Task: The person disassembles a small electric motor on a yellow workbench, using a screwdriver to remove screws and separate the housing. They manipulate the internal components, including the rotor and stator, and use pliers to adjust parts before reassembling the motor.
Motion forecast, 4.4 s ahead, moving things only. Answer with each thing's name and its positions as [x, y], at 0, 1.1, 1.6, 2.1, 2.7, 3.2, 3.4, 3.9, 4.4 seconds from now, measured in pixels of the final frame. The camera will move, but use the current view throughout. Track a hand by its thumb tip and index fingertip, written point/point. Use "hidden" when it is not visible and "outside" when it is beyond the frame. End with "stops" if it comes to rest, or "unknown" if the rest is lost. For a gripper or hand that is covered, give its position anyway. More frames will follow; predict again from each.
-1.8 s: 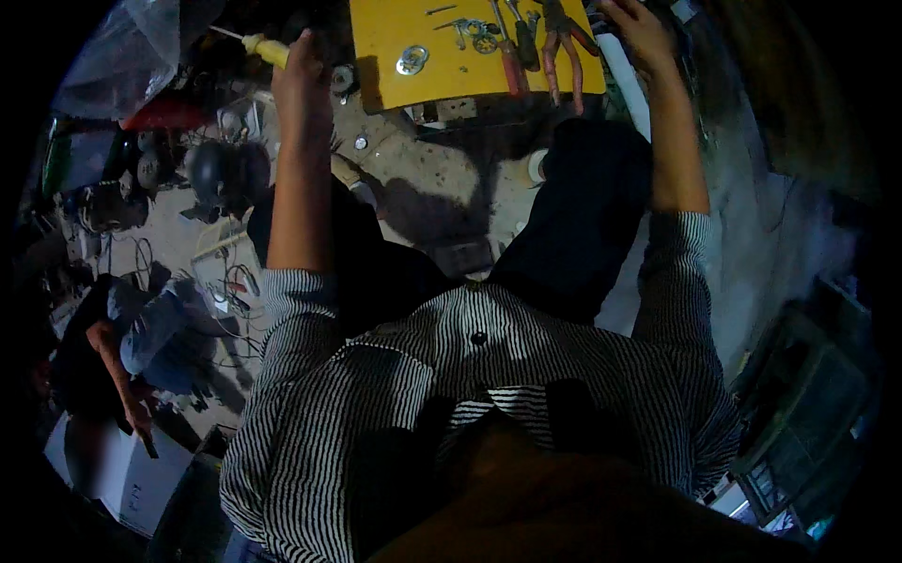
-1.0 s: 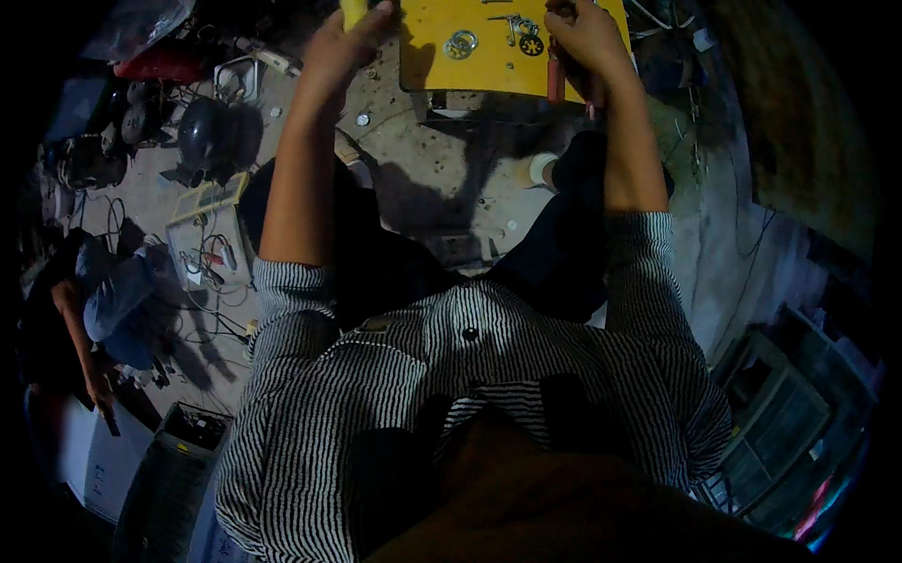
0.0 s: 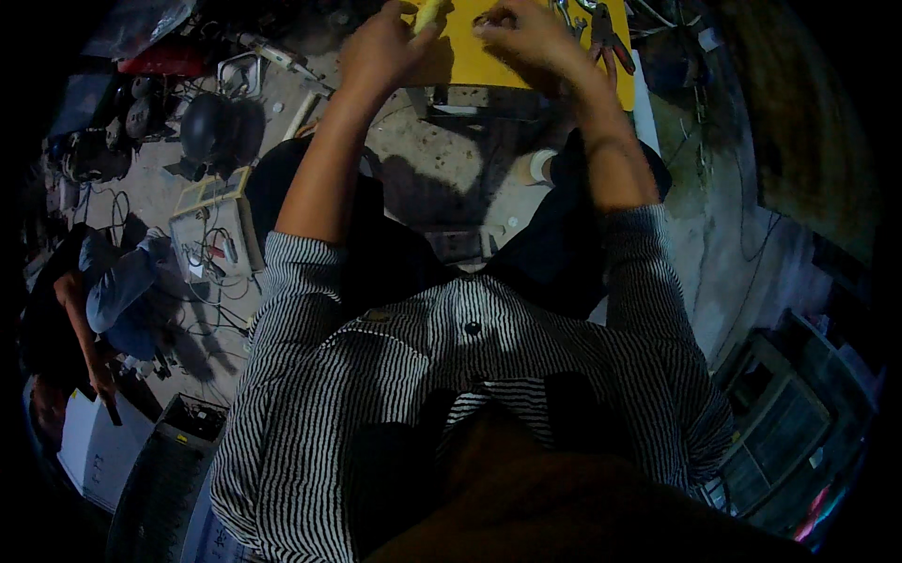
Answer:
yellow-handled screwdriver: [428, 14] [451, 6] outside stops
round silver metal cap: [488, 23] [534, 33] [593, 6] outside hidden hidden hidden hidden hidden
bunch of small metal motor parts: [520, 38] [520, 38] [503, 38] [508, 36] [485, 17] [438, 5] [427, 6] [433, 10] [442, 10]
left hand: [438, 30]/[410, 10] [464, 17]/[449, 3] [507, 47]/[500, 28] [499, 42]/[493, 24] outside outside outside outside outside
right hand: [485, 29]/[499, 19] [530, 35]/[539, 35] outside outside/[600, 1] outside [523, 6]/[530, 6] [508, 17]/[522, 6] outside outside

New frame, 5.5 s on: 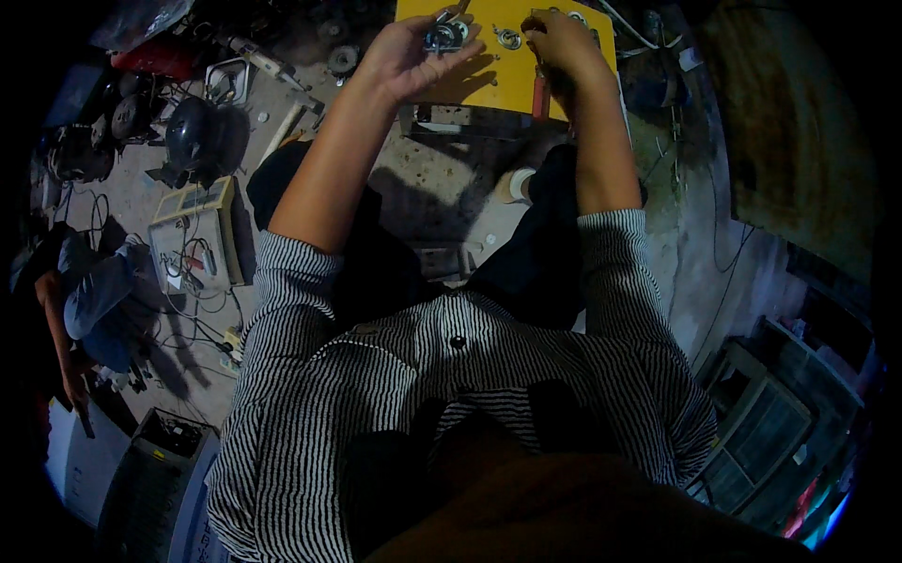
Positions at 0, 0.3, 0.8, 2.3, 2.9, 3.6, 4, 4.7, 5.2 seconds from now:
round silver metal cap: [507, 39] [504, 37] [492, 29] [447, 39] [423, 38] [427, 42] [411, 35] [430, 52] hidden
bunch of small metal motor parts: [447, 35] [448, 35] [442, 36] [448, 28] [432, 28] [442, 33] [422, 28] [440, 44] outside
left hand: [423, 17]/[451, 18] [426, 16]/[454, 17] [421, 16]/[449, 15] [432, 15]/[460, 20] [406, 13]/[441, 9] [411, 17]/[445, 15] [401, 11]/[431, 6] [423, 18]/[452, 21] outside
right hand: [532, 29]/[527, 23] [521, 31]/[518, 23] [479, 34]/[488, 21] [500, 17]/[511, 11] [479, 23]/[487, 16] [468, 11]/[466, 1] [490, 62]/[495, 47] [452, 31]/[459, 5] outside

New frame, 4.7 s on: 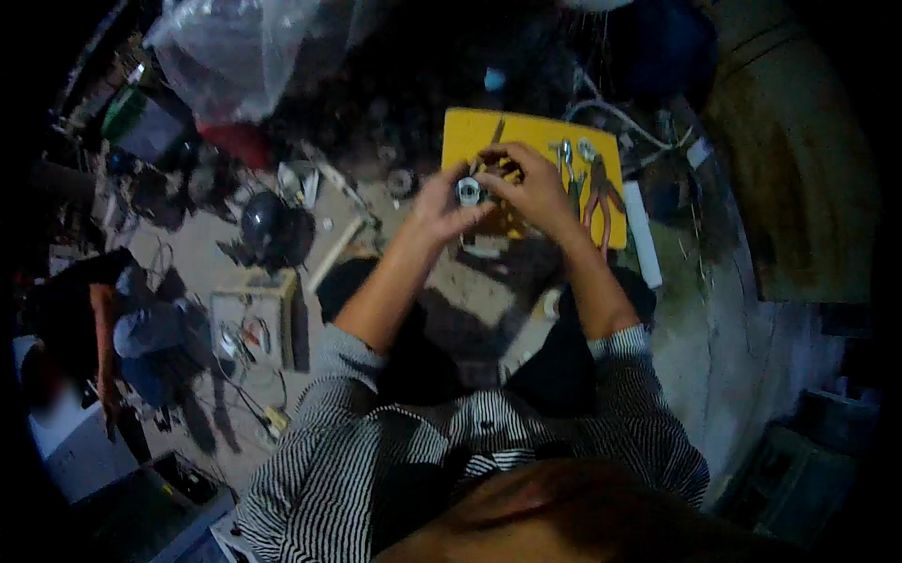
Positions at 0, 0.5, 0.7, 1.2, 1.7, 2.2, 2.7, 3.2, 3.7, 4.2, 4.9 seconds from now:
bunch of small metal motor parts: [475, 183] [472, 42] outside hidden hidden hidden hidden hidden hidden hidden hidden
left hand: [462, 160]/[484, 162] [466, 18]/[486, 25] outside outside outside outside [235, 219]/[235, 209] [246, 223]/[251, 210] [371, 115]/[374, 115] [421, 154]/[413, 153] [476, 118]/[452, 91]
right hand: [482, 176]/[487, 152] [549, 137]/[548, 125] [543, 142]/[543, 133] [559, 155]/[556, 143] [557, 161]/[554, 146] [614, 124]/[618, 121] [626, 139]/[630, 139] [671, 198]/[695, 199] [676, 211]/[696, 213] [663, 220]/[680, 216] [674, 239]/[687, 234]

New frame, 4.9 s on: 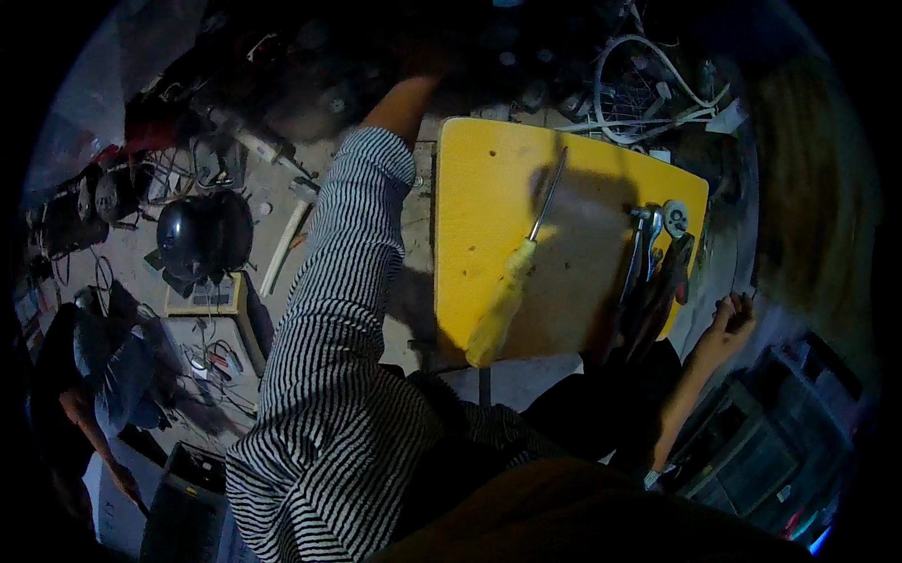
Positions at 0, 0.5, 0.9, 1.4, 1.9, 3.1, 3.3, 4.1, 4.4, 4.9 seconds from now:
yellow-handled screwdriver: [514, 267] [514, 267] [514, 267] [514, 267] [514, 267] [514, 267] [514, 267] [549, 11] [549, 107] [525, 39]
small round grey electric motor: hidden hidden [257, 66] [147, 28] [203, 1] [367, 13] [366, 24] [396, 24] [408, 28] [408, 28]
left hand: [462, 48]/[424, 10] [418, 30]/[375, 6] [275, 90]/[228, 61] [111, 53]/[157, 35] [152, 14]/[230, 11] [393, 66]/outside [404, 85]/[316, 8] [428, 88]/outside [431, 93]/outside [434, 79]/outside
right hand: [726, 301]/[742, 296] [771, 318]/[782, 308] [851, 341]/[864, 322] unknown

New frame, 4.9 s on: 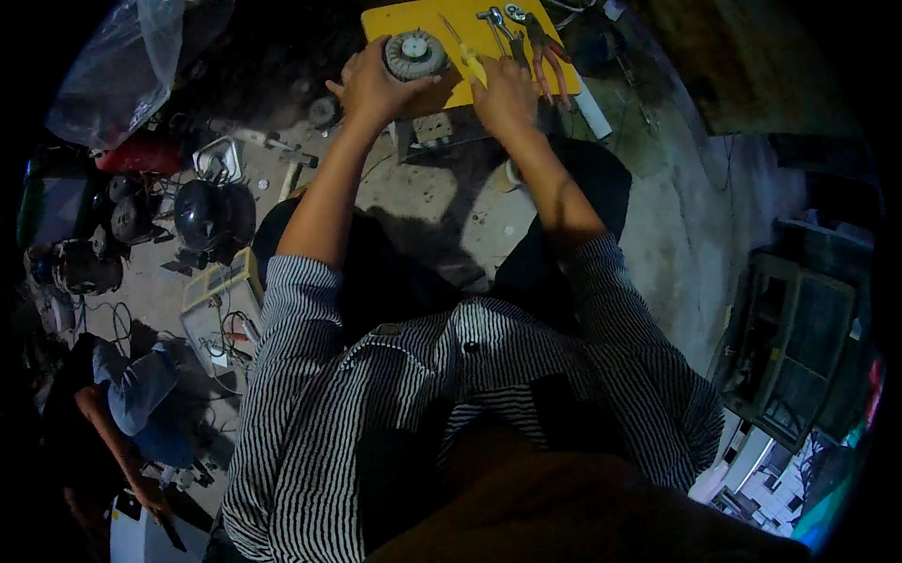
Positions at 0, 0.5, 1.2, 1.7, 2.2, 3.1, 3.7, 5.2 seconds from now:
yellow-handled screwdriver: [471, 61] [461, 101] stops
red-handled pliers: [544, 51] [551, 48] [515, 125] [508, 97] [500, 66] [469, 59] [464, 65] [445, 85]
left hand: [429, 79]/[388, 38] [438, 84]/[396, 39] [442, 85]/[393, 39] [440, 85]/[395, 38] [444, 85]/[396, 37] [444, 80]/[396, 36] [451, 80]/[398, 34] [433, 82]/[398, 42]
right hand: [475, 79]/[487, 58] [532, 59]/[558, 56] [535, 119]/[489, 123] [492, 133]/[484, 125] [523, 99]/[515, 51] [479, 84]/[486, 46] [476, 113]/[487, 72] [436, 131]/[464, 93]

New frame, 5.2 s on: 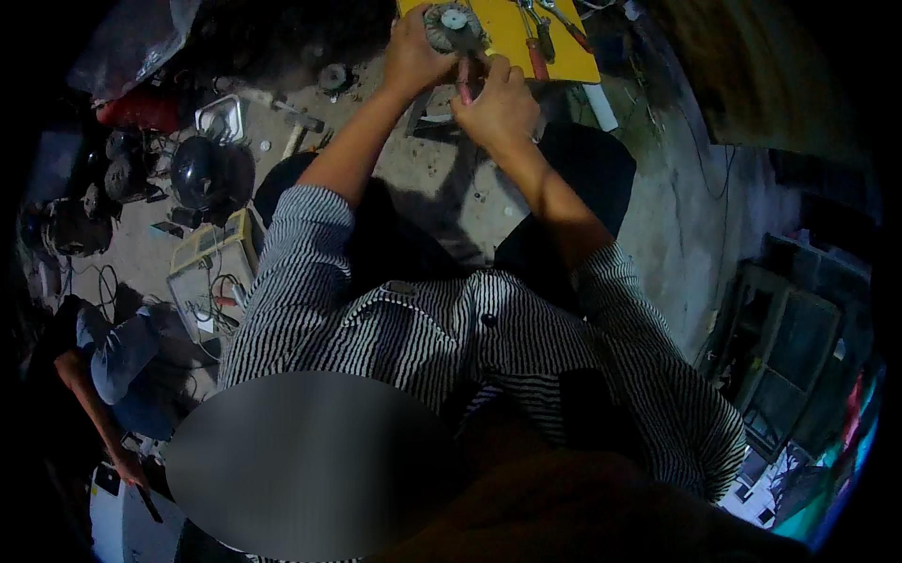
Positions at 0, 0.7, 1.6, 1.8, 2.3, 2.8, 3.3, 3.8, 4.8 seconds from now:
yellow-handled screwdriver: [488, 49] [488, 49] [488, 49] [488, 49] [488, 49] [488, 49] [488, 49] [488, 49] [497, 65]
red-handled pliers: [468, 59] [478, 46] [478, 47] [486, 43] [489, 59] [499, 63] [581, 59] [577, 40] [579, 46]
small round grey electric motor: [450, 28] [449, 24] [447, 23] [454, 19] [449, 31] [458, 32] [429, 20] [436, 21] [424, 25]
left hand: [459, 49]/[428, 7] [467, 49]/[428, 5] [469, 49]/[427, 3] [475, 46]/outside [467, 56]/outside [469, 50]/outside [459, 36]/[428, 0] [460, 38]/[419, 2] [437, 33]/[412, 1]
right hand: [458, 94]/[490, 60] [481, 77]/[496, 31] [487, 95]/[496, 44] [495, 88]/[502, 40] [493, 100]/[482, 58] [509, 109]/[496, 61] [562, 72]/[573, 55] [558, 51]/[583, 35] [512, 82]/[506, 70]

